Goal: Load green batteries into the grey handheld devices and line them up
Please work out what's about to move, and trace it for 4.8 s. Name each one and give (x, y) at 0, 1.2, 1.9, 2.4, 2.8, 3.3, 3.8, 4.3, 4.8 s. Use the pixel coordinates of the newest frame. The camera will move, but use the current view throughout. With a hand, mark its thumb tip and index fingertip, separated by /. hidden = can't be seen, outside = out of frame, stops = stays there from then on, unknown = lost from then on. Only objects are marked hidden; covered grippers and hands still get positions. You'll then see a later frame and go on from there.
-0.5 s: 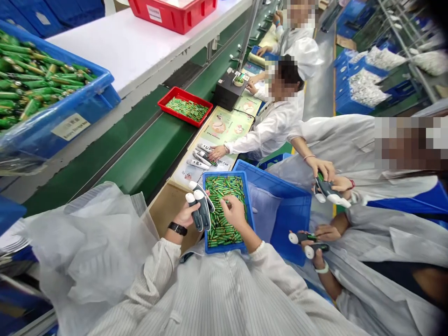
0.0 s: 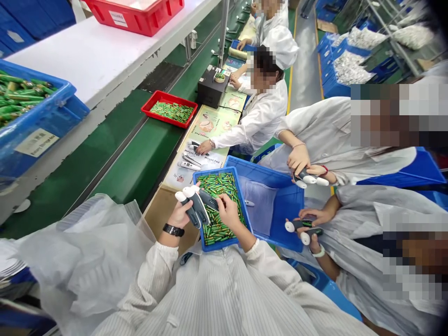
bunch of grey handheld devices: (197, 205) (198, 209) (187, 214) (191, 215) (190, 212) (176, 215) (179, 213) (184, 212) (183, 213)
left hand: (195, 200)/(199, 190) (195, 205)/(194, 192) (182, 206)/(184, 196) (192, 206)/(196, 199) (187, 201)/(194, 196) (172, 204)/(176, 201) (175, 202)/(175, 204) (181, 202)/(180, 203) (177, 205)/(178, 206)
right hand: (218, 198)/(216, 200) (215, 205)/(217, 205) (219, 199)/(218, 198) (206, 217)/(201, 219) (210, 222)/(202, 214) (211, 197)/(208, 193) (201, 208)/(202, 207) (200, 207)/(200, 208) (200, 205)/(201, 204)

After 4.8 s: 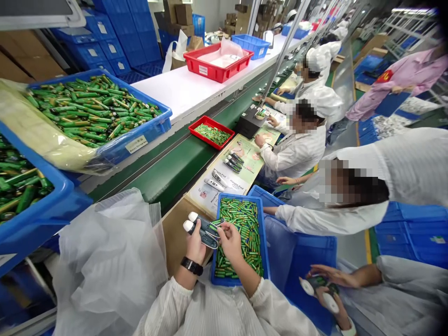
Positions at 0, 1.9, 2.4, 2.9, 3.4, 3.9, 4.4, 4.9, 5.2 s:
bunch of grey handheld devices: (203, 231) (201, 227) (200, 230) (203, 234) (206, 232) (207, 233) (194, 230) (201, 229) (206, 228)
right hand: (221, 227)/(222, 227) (212, 236)/(211, 231) (208, 233)/(209, 234) (214, 235)/(213, 234) (220, 233)/(223, 236) (212, 235)/(211, 238) (227, 229)/(227, 225) (226, 232)/(223, 225) (216, 241)/(217, 240)

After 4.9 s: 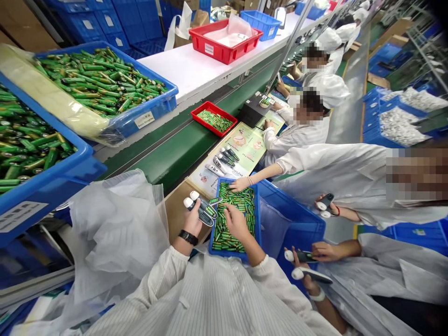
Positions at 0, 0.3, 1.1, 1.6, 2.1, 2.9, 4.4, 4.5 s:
bunch of grey handheld devices: (201, 207) (206, 206) (208, 205) (200, 204) (202, 207) (204, 203) (209, 176) (211, 173)
right hand: (224, 211)/(222, 205) (215, 217)/(216, 217) (215, 212)/(215, 218) (228, 216)/(227, 212) (228, 214)/(226, 207) (209, 219)/(205, 211) (217, 173)/(218, 160) (215, 173)/(217, 161)

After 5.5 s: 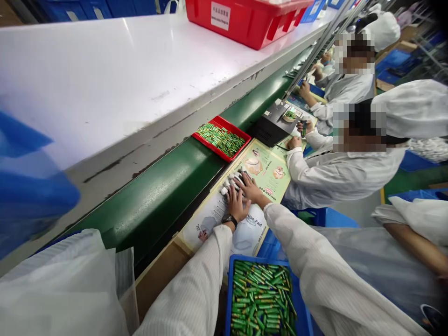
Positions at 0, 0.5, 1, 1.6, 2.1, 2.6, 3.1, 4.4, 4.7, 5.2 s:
bunch of grey handheld devices: (233, 187) (244, 173) (244, 180) stops
blue tray of green batteries: (265, 303) (265, 303) (260, 316) (254, 333) outside outside stops
grey handheld device: hidden hidden hidden (308, 329) (304, 320) (300, 312) outside outside outside outside
green battery: hidden hidden hidden hidden hidden (242, 314) outside hidden outside hidden
left hand: (250, 202)/(241, 188) (234, 199)/(232, 198) unknown
right hand: (239, 196)/(235, 178) (247, 171)/(249, 173) outside (329, 323)/(322, 335) unknown

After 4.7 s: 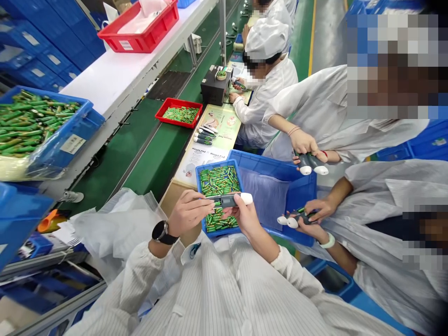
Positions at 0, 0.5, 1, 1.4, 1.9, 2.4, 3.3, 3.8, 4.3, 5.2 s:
grey handheld device: (228, 201) (226, 215) (227, 213) (230, 204) (230, 205) (232, 207) (212, 209) (179, 173) (191, 154) (193, 156)
green battery: hidden hidden (204, 194) (210, 203) (216, 204) (219, 209) hidden hidden hidden hidden
left hand: (210, 211)/(216, 208) (208, 198)/(208, 195) (207, 196)/(206, 196) (210, 205)/(209, 203) (217, 205)/(222, 202) (220, 209)/(226, 206) (213, 214)/(216, 203) (186, 171)/(185, 175) (196, 155)/(197, 161) (202, 198)/(204, 195)
right hand: (234, 194)/(229, 195) (229, 210)/(229, 212) (229, 208)/(229, 209) (235, 198)/(234, 202) (234, 199)/(233, 205) (233, 200)/(234, 208) (212, 205)/(214, 205) (215, 205)/(215, 207) (219, 207)/(220, 210) (249, 214)/(249, 221)

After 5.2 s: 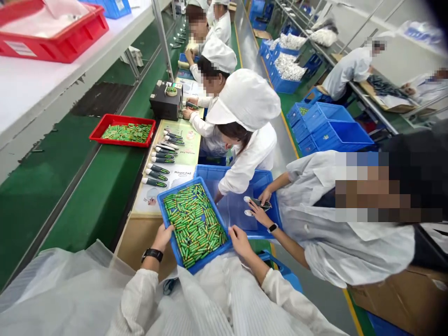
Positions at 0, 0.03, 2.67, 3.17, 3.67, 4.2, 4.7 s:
blue tray of green batteries: (194, 224) (194, 225) (200, 231) (203, 229) (201, 229) (195, 227) (195, 227)
bunch of grey handheld devices: hidden hidden hidden hidden (225, 205) (219, 222) (203, 263)
left hand: (175, 228)/(176, 223) (174, 230)/(175, 225) (178, 231)/(178, 224) (179, 230)/(178, 220) (178, 223)/(178, 221) (187, 225)/(194, 229) unknown

